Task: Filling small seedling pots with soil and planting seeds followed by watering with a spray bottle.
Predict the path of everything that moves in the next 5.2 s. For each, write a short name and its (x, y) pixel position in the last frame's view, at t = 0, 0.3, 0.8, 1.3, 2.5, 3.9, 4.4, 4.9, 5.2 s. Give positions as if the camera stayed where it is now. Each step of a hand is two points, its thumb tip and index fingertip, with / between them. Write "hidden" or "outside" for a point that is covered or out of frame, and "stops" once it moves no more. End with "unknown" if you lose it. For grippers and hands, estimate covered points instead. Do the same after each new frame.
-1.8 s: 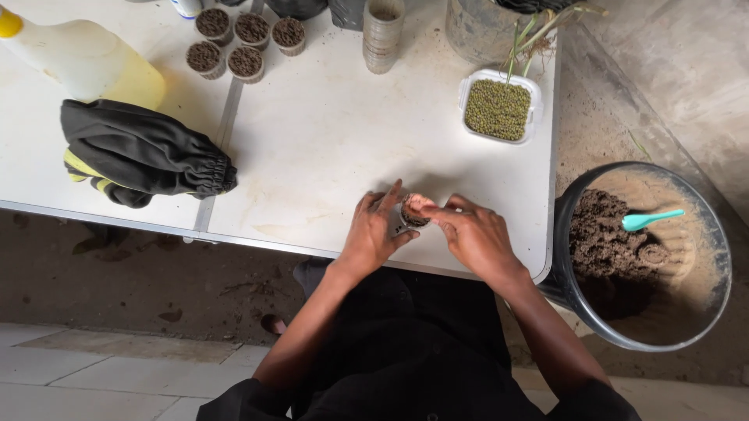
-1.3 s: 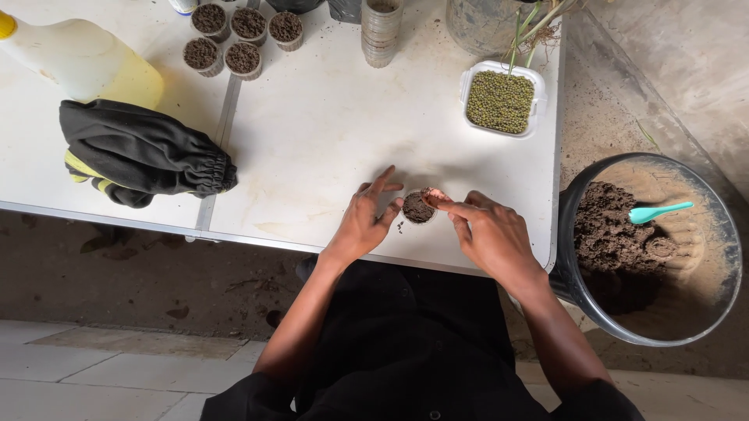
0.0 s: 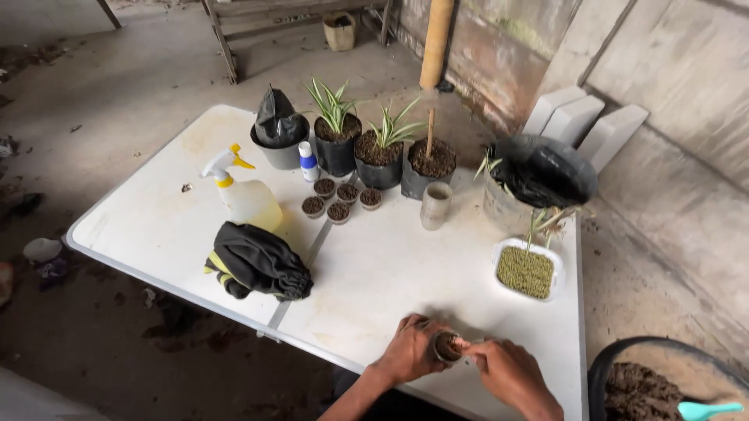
small clear plastic cup of soil: (446, 347) (449, 346) (452, 345) (479, 305) (442, 353) (520, 345) (522, 347) (511, 346) (521, 347)
small pink plastic spoon: (459, 344) (463, 345) (477, 335) (489, 327) (459, 347) hidden hidden hidden hidden
left hand: (447, 370)/(449, 334) (449, 369)/(453, 332) (450, 344)/(453, 329) (478, 324)/(489, 292) (455, 370)/(437, 327) (515, 359)/(516, 326) (524, 367)/(519, 322) (522, 366)/(508, 321) (529, 367)/(520, 323)

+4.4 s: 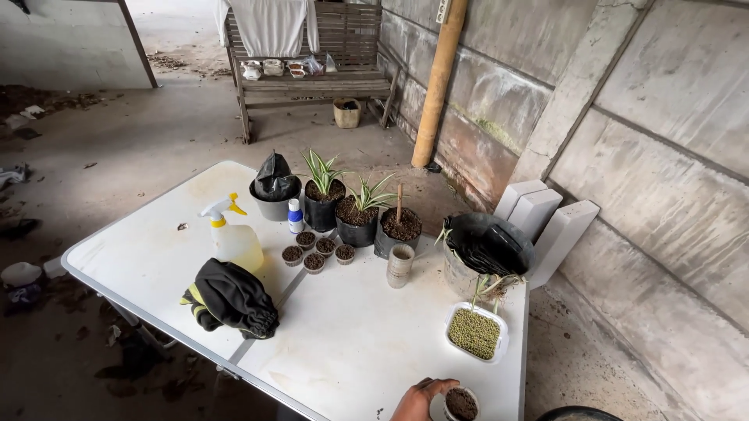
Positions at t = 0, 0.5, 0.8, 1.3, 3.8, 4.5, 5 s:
small clear plastic cup of soil: (458, 406) (445, 403) (453, 405) outside hidden hidden (391, 388)
small pink plastic spoon: hidden hidden hidden outside hidden hidden (401, 368)
left hand: outside/(458, 382) outside/(446, 379) outside/(456, 380) outside/(504, 407) unknown

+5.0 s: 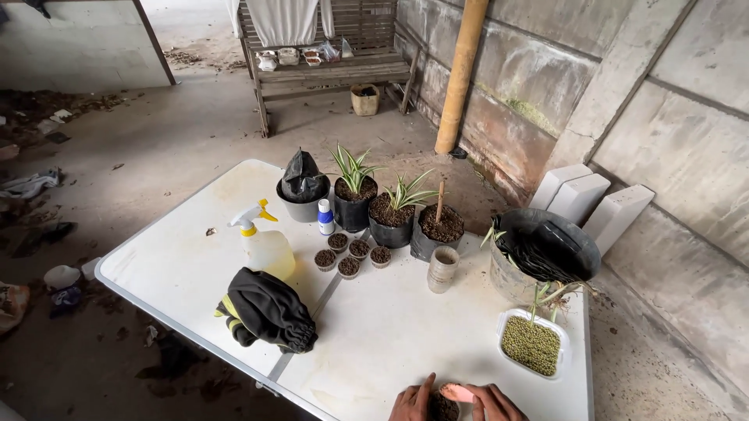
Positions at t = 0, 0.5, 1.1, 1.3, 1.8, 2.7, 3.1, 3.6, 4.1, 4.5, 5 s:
small pink plastic spoon: (458, 393) (450, 405) (446, 409) (449, 414) (443, 403) (450, 401) (444, 403) (447, 407) (446, 388) (445, 406) (450, 401)
left hand: (439, 406)/(432, 372) (437, 409)/(434, 374) outside/(432, 375) outside/(431, 375) outside/(431, 373) outside/(438, 380) outside/(427, 372) outside/(439, 384) outside/(425, 373) stops
right hand: (482, 396)/(463, 382) outside/(456, 399) outside/(441, 408) outside/(439, 413) outside/(439, 402) outside/(449, 400) outside/(443, 408) outside/(446, 417) (474, 407)/(450, 398) (467, 418)/outside outside/(451, 416)

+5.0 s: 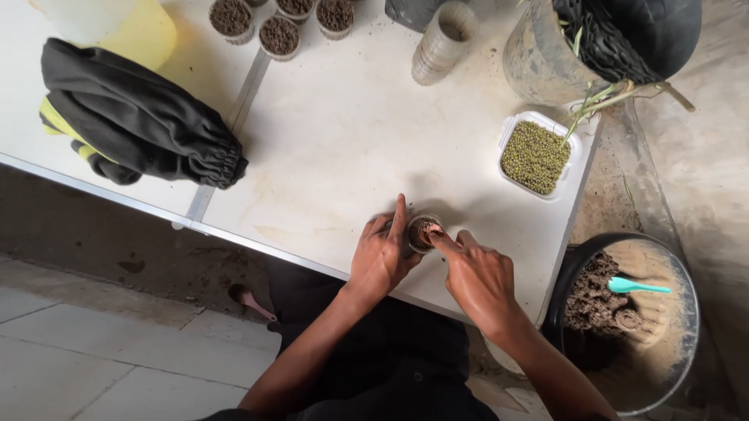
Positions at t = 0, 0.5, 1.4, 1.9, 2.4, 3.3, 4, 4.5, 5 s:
small clear plastic cup of soil: (423, 233) (423, 230) (419, 229) (418, 229) (420, 226) (416, 230) (421, 232) (405, 230) (391, 213)
small pink plastic spoon: (433, 230) (434, 227) (423, 230) (427, 225) (429, 220) (429, 224) (433, 233) (409, 228) (391, 213)
left hand: (421, 257)/(399, 196) (420, 252)/(398, 194) (416, 252)/(397, 195) (415, 251)/(396, 195) (417, 250)/(398, 196) (416, 252)/(405, 199) (427, 248)/(427, 214) (415, 248)/(392, 212) (400, 233)/(374, 198)
right hand: (462, 259)/(432, 244) (463, 258)/(435, 236) (450, 257)/(423, 247) (461, 255)/(431, 239) (457, 251)/(428, 233) (461, 260)/(429, 235) (471, 265)/(435, 248) (450, 254)/(411, 231) (433, 225)/(395, 219)

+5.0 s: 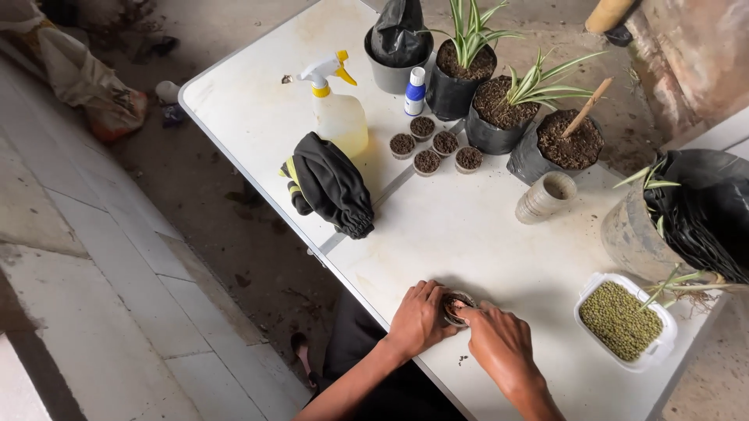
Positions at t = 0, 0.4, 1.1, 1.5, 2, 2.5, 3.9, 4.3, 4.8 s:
small clear plastic cup of soil: (458, 309) (455, 307) (453, 307) (453, 309) (456, 314) (457, 313) outside stops
small pink plastic spoon: (458, 308) (458, 307) (458, 307) (459, 311) (459, 318) (457, 313) outside outside outside
left hand: (460, 329)/(448, 290) (462, 328)/(445, 294) (452, 327)/(446, 292) (451, 328)/(443, 295) (457, 323)/(447, 299) (455, 329)/(443, 298) outside/(572, 414) outside outside
right hand: (491, 333)/(460, 315) (495, 332)/(458, 315) (490, 334)/(463, 325) (488, 348)/(456, 320) (464, 337)/(453, 322) (472, 347)/(451, 317) outside outside outside

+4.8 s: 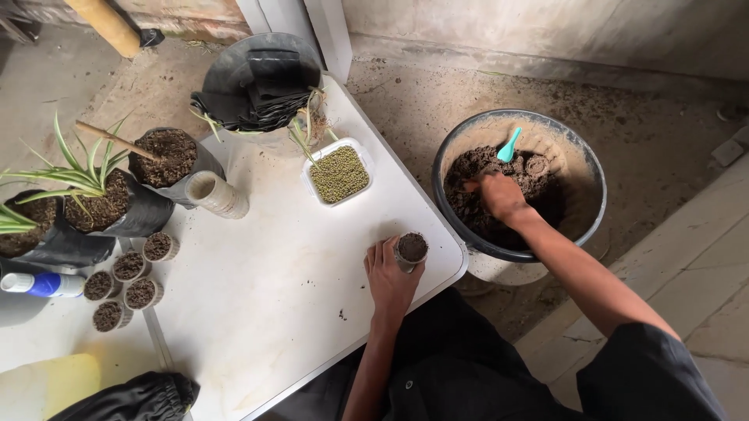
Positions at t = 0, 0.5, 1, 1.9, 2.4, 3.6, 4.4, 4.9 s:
small clear plastic cup of soil: (410, 250) (408, 251) (389, 254) (285, 304) (294, 313) (303, 308) stops
small pink plastic spoon: (470, 186) (455, 195) (450, 185) (267, 290) (303, 303) (302, 309) (289, 311) (298, 307)
left hand: (422, 259)/(399, 238) (419, 259)/(397, 239) (405, 259)/(377, 242) (304, 307)/(270, 304) (308, 323)/(277, 309) (318, 318)/(286, 307) stops
right hand: (479, 195)/(473, 192) (469, 209)/(461, 200) (458, 191)/(448, 181) (292, 275)/(271, 282) (322, 293)/(309, 293) (336, 307)/(309, 313) (313, 306)/(296, 310) (330, 303)/(305, 310)

